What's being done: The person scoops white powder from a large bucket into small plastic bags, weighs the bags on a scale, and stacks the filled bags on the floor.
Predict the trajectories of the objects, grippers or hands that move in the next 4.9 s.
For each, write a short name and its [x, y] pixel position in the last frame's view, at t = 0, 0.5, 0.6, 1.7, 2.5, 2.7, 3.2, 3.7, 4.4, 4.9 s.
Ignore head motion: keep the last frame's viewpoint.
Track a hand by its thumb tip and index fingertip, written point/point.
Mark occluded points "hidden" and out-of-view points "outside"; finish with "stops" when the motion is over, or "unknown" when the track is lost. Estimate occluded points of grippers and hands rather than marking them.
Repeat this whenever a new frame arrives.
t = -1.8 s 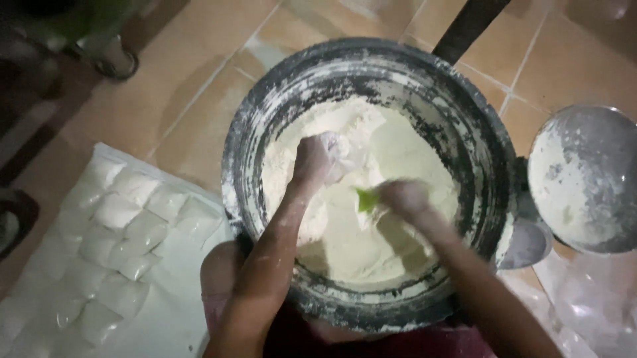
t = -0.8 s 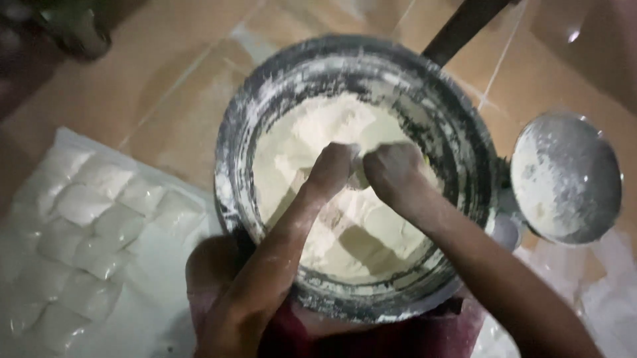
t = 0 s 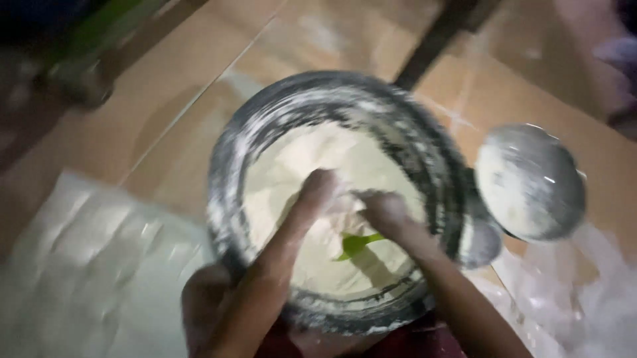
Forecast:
green plastic scoop: [358, 243] [358, 243] [358, 243] [358, 243] [347, 234] [349, 232] [429, 200] [586, 159] [544, 169] [361, 223]
small clear plastic bag: [343, 207] [339, 195] [352, 195] [523, 181] [510, 180] [510, 180] [510, 180] [519, 169] [505, 179] [487, 167]
left hand: [337, 181]/[335, 186] [340, 177]/[333, 179] [350, 175]/[344, 175] [530, 146]/[517, 146] [312, 177]/[300, 158] [315, 178]/[307, 159] [345, 153]/[348, 134] [518, 107]/[513, 92] [504, 97]/[513, 96] [487, 146]/[488, 124]
right hand: [361, 213]/[360, 200] [362, 199]/[361, 203] [375, 199]/[372, 199] [555, 176]/[550, 165] [367, 230]/[369, 221] [371, 229]/[374, 226] [459, 220]/[461, 209] [623, 182]/[636, 173] [602, 198]/[612, 201] [388, 235]/[395, 226]

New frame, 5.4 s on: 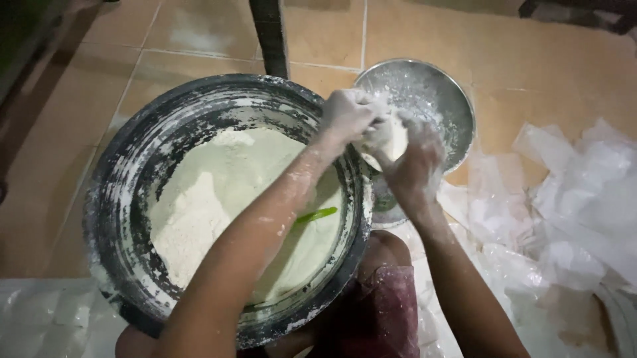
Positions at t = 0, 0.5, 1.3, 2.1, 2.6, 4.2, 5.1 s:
small clear plastic bag: [386, 137] [322, 143] outside outside outside stops
small clear plastic bag: hidden hidden hidden hidden hidden [492, 293] [236, 244]
left hand: [385, 110]/[380, 111] [264, 156]/[254, 143] outside/[118, 334] outside outside [487, 294]/[480, 295] [242, 270]/[235, 264]
right hand: [372, 145]/[400, 121] [333, 123]/[347, 133] outside outside outside [491, 293]/[496, 294] [254, 258]/[259, 245]

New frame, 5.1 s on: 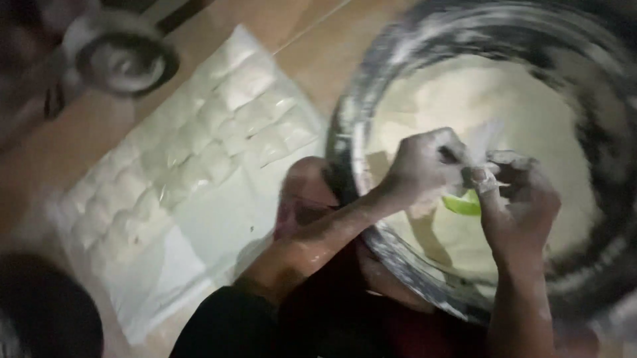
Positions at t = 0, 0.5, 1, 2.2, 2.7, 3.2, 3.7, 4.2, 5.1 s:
green plastic scoop: [463, 204] [463, 204] [463, 204] [463, 204] [463, 204] [463, 204] [463, 211] [532, 197] [520, 228]
small clear plastic bag: [480, 147] hidden hidden [469, 144] [487, 132] [465, 151] [470, 140] [460, 138] [459, 183]
left hand: [464, 174]/[462, 163] [426, 171]/[425, 173] [371, 165]/[378, 161] [455, 134]/[448, 139] [456, 128]/[450, 122] [448, 141]/[439, 137] [456, 130]/[453, 120] [449, 125]/[445, 122] [460, 172]/[461, 166]

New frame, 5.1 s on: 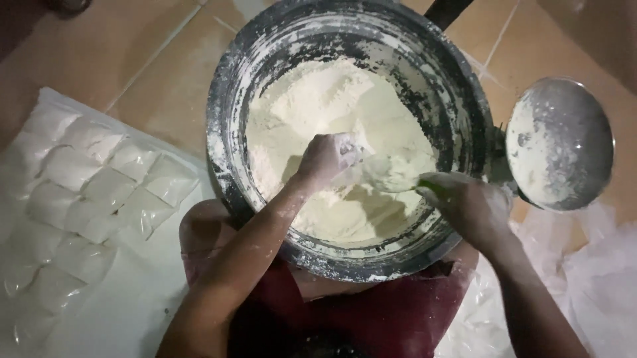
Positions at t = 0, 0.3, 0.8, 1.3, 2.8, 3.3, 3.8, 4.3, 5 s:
green plastic scoop: [408, 184] [384, 174] [371, 126] [384, 153] hidden [370, 163] [361, 181] [361, 181] hidden
small clear plastic bag: [356, 164] [357, 165] [352, 159] [346, 153] [345, 155] [349, 159] [339, 168] [377, 158] [566, 147]
left hand: [354, 154]/[353, 150] [354, 155]/[354, 154] [354, 151]/[345, 161] [347, 148]/[349, 148] [345, 148]/[351, 146] [343, 143]/[347, 147] [337, 148]/[331, 151] [390, 126]/[381, 127] [598, 117]/[593, 116]
right hand: [422, 194]/[421, 181] [392, 174]/[394, 175] [345, 155]/[352, 163] [397, 136]/[401, 144] [364, 142]/[367, 150] [364, 126]/[370, 135] [362, 169]/[368, 168] [434, 151]/[432, 150] [636, 168]/outside

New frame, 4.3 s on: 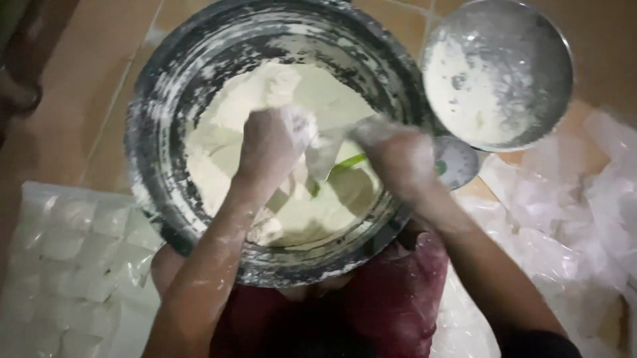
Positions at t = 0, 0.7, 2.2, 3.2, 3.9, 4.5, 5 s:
green plastic scoop: [343, 165] hidden [335, 163] [613, 41] [623, 31] [369, 199] [361, 189]
small clear plastic bag: [324, 154] [513, 74] [498, 88] [508, 84] [536, 78] [507, 90] [509, 86]
left hand: [308, 127]/[303, 130] [522, 35]/[516, 35] [258, 152]/[260, 140] [500, 18]/outside outside [549, 54]/outside [548, 36]/[553, 48]
right hand: [368, 133]/[366, 131] [586, 77]/[583, 62] [352, 161]/[351, 153] outside outside [422, 200]/[425, 200] [509, 112]/[539, 72]

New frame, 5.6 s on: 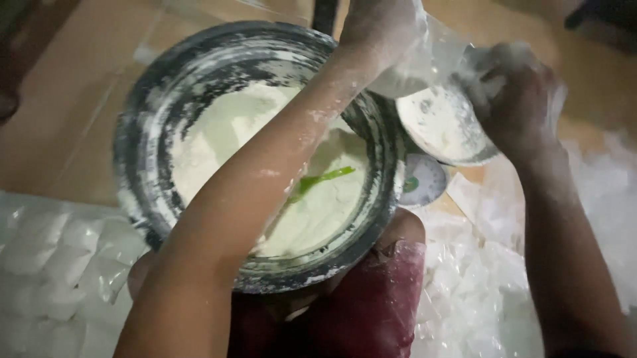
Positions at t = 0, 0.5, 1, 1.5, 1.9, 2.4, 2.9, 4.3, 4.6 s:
small clear plastic bag: [423, 65] [228, 122] [121, 277] [133, 354] outside [147, 323] hidden hidden hidden
small clear plastic bag: hidden hidden hidden hidden hidden hidden hidden [446, 242] [367, 182]
left hand: [416, 6]/[412, 12] [177, 94]/[185, 104] [125, 316]/[118, 284] outside/[93, 351] outside [161, 342]/[156, 338] [263, 283]/[263, 265] [448, 228]/[443, 224] [356, 178]/[355, 172]
right hand: [460, 77]/[484, 70] [272, 127]/[269, 116] [92, 296]/[80, 285] outside outside outside [371, 302]/[368, 293] [460, 264]/[459, 265] [380, 197]/[395, 179]

